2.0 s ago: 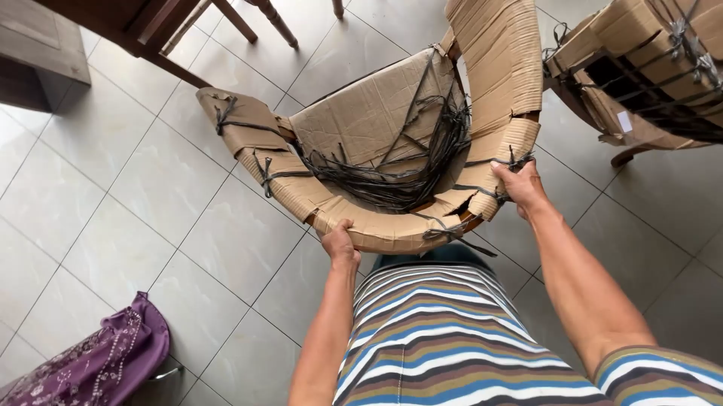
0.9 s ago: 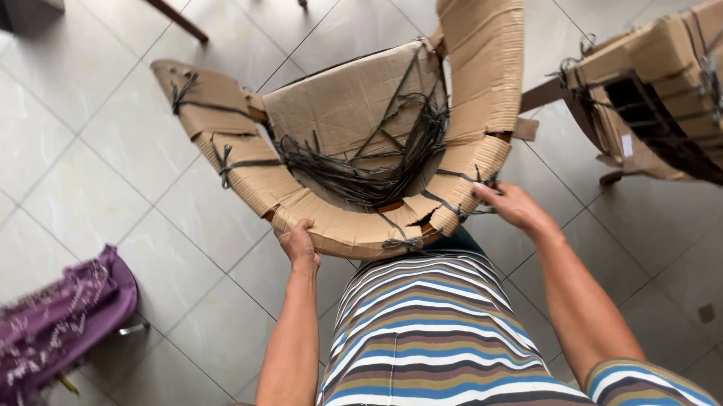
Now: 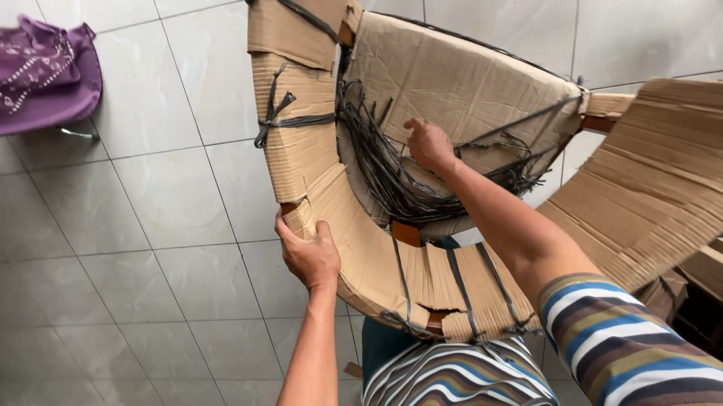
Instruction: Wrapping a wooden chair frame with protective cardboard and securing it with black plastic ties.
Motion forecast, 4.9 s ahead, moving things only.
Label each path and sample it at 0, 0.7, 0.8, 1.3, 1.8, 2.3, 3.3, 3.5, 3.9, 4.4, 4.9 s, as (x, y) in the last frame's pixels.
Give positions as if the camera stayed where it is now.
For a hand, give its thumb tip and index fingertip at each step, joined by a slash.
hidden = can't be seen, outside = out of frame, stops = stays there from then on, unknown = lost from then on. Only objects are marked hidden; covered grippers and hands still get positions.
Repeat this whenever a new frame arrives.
cardboard-wrapped wooden chair: (443, 147) (444, 141) (442, 140) (434, 138) stops
black plastic tie: hidden (382, 111) (386, 117) (482, 180) (525, 329) (577, 389) (603, 403) (654, 392) (663, 362) (661, 397) (722, 342)
left hand: (320, 225)/(283, 211) (319, 219)/(283, 208) (320, 220)/(283, 208) (318, 223)/(279, 207) (493, 330)/(487, 336) (391, 301)/(366, 312) (550, 331)/(558, 349) (548, 299)/(551, 316) (623, 336)/(579, 339) (666, 375)/(628, 367) (591, 290)/(571, 301)
right hand: (413, 138)/(406, 126) (380, 123)/(383, 120) (386, 128)/(388, 124) (490, 196)/(485, 193) (600, 321)/(591, 314) outside outside outside outside/(713, 384) outside outside

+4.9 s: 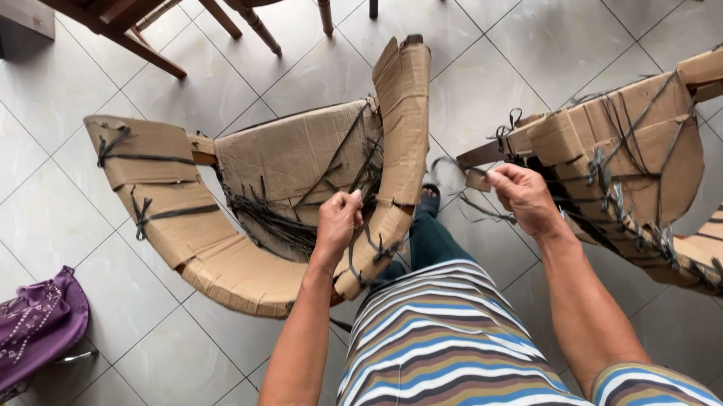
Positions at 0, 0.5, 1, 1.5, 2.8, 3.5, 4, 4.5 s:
black plastic tie: (443, 169) (430, 139) (367, 133) (367, 104) (428, 70) (421, 70) (434, 73) (417, 81)
left hand: (358, 192)/(362, 208) (366, 149)/(371, 152) (378, 125)/(383, 133) (350, 90)/(357, 93) (429, 82)/(421, 105) (420, 68)/(426, 80) (420, 71)/(419, 86) (411, 70)/(412, 90)
right hand: (488, 174)/(485, 177) (434, 146)/(434, 148) (416, 139)/(414, 144) (423, 115)/(419, 121) (442, 31)/(436, 35) (429, 58)/(435, 68) (458, 61)/(462, 61) (421, 87)/(421, 75)

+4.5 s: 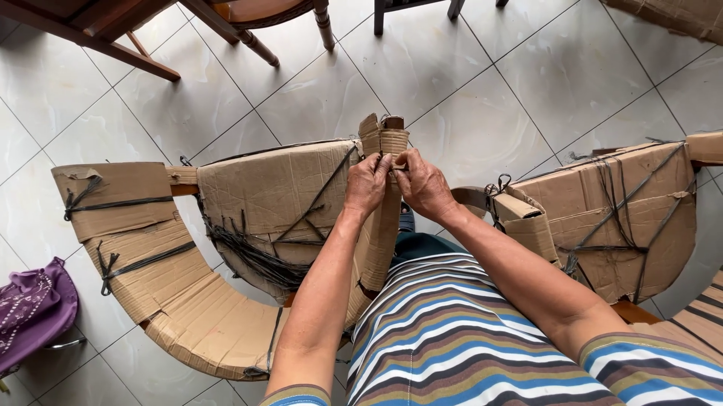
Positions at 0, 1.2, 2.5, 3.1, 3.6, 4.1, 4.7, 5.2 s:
left hand: (388, 155)/(389, 171) (379, 172)/(383, 170) (389, 178)/(385, 179) (383, 163)/(389, 167) (391, 175)/(386, 173) (393, 173)/(391, 181) (382, 158)/(384, 157) (379, 170)/(376, 173)
right hand: (396, 173)/(398, 162) (393, 175)/(389, 177) (397, 168)/(394, 170) (396, 165)/(395, 169) (396, 166)/(395, 169) (397, 163)/(395, 167) (395, 163)/(393, 165) (411, 161)/(410, 165)

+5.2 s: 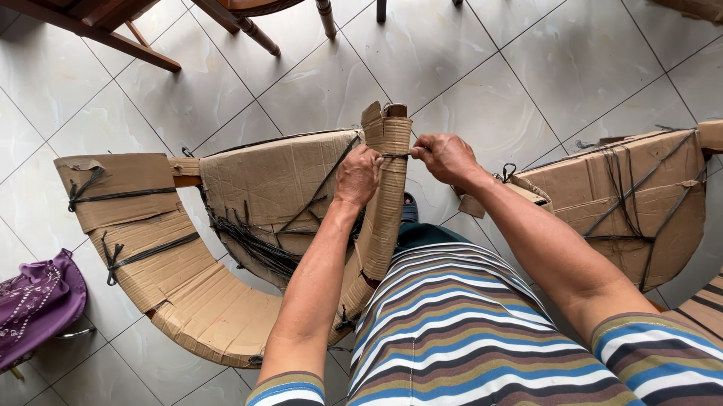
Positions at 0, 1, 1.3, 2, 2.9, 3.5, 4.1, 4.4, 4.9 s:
black plastic tie: (395, 156) (409, 146) (405, 144) (393, 141) (392, 146) (395, 150) (397, 152) stops
left hand: (382, 159)/(379, 162) (409, 156)/(410, 152) (405, 155)/(405, 153) (397, 145)/(393, 144) (393, 158)/(383, 131) (391, 159)/(392, 139) (395, 165)/(394, 160) (396, 162)/(394, 164) (392, 167)/(391, 168)
right hand: (414, 149)/(413, 154) (416, 152)/(417, 159) (413, 130)/(410, 119) (402, 151)/(402, 150) (400, 151)/(396, 148) (400, 153)/(402, 159) (401, 153)/(401, 159) (401, 153)/(401, 157) (405, 149)/(409, 153)

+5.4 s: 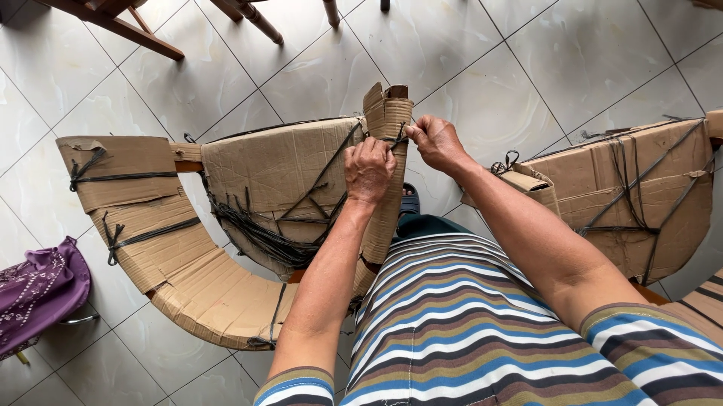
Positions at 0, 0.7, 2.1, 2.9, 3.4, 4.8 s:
black plastic tie: hidden hidden hidden (328, 233) (328, 229) (369, 217)
left hand: (386, 155)/(386, 153) (368, 205)/(364, 199) (333, 250)/(326, 241) (324, 237)/(328, 233) (328, 241)/(325, 231) (276, 244)/(281, 256)
right hand: (406, 128)/(413, 139) (430, 124)/(428, 124) (351, 185)/(356, 187) (349, 184)/(354, 187) (351, 188)/(351, 186) (465, 185)/(457, 196)

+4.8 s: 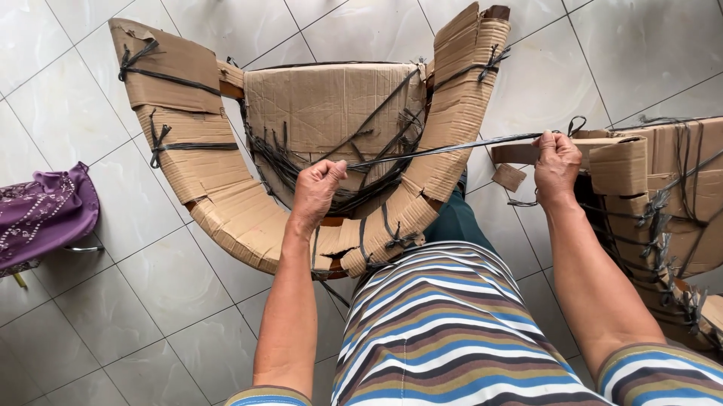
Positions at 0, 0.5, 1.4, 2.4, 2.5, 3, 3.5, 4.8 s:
black plastic tie: (443, 149) (435, 158) (394, 191) (468, 182) (464, 184) (400, 173) (407, 168) (460, 162)
left hand: (345, 160)/(346, 175) (323, 163)/(324, 178) (368, 189)/(370, 195) (400, 192)/(400, 190) (398, 189)/(397, 187) (399, 167)/(398, 169) (406, 172)/(410, 175) (455, 172)/(454, 173)
right hand: (547, 130)/(535, 142) (556, 149)/(544, 157) (420, 190)/(419, 195) (479, 191)/(476, 192) (470, 193)/(468, 193) (447, 187)/(444, 188) (438, 183)/(436, 189) (478, 192)/(473, 199)

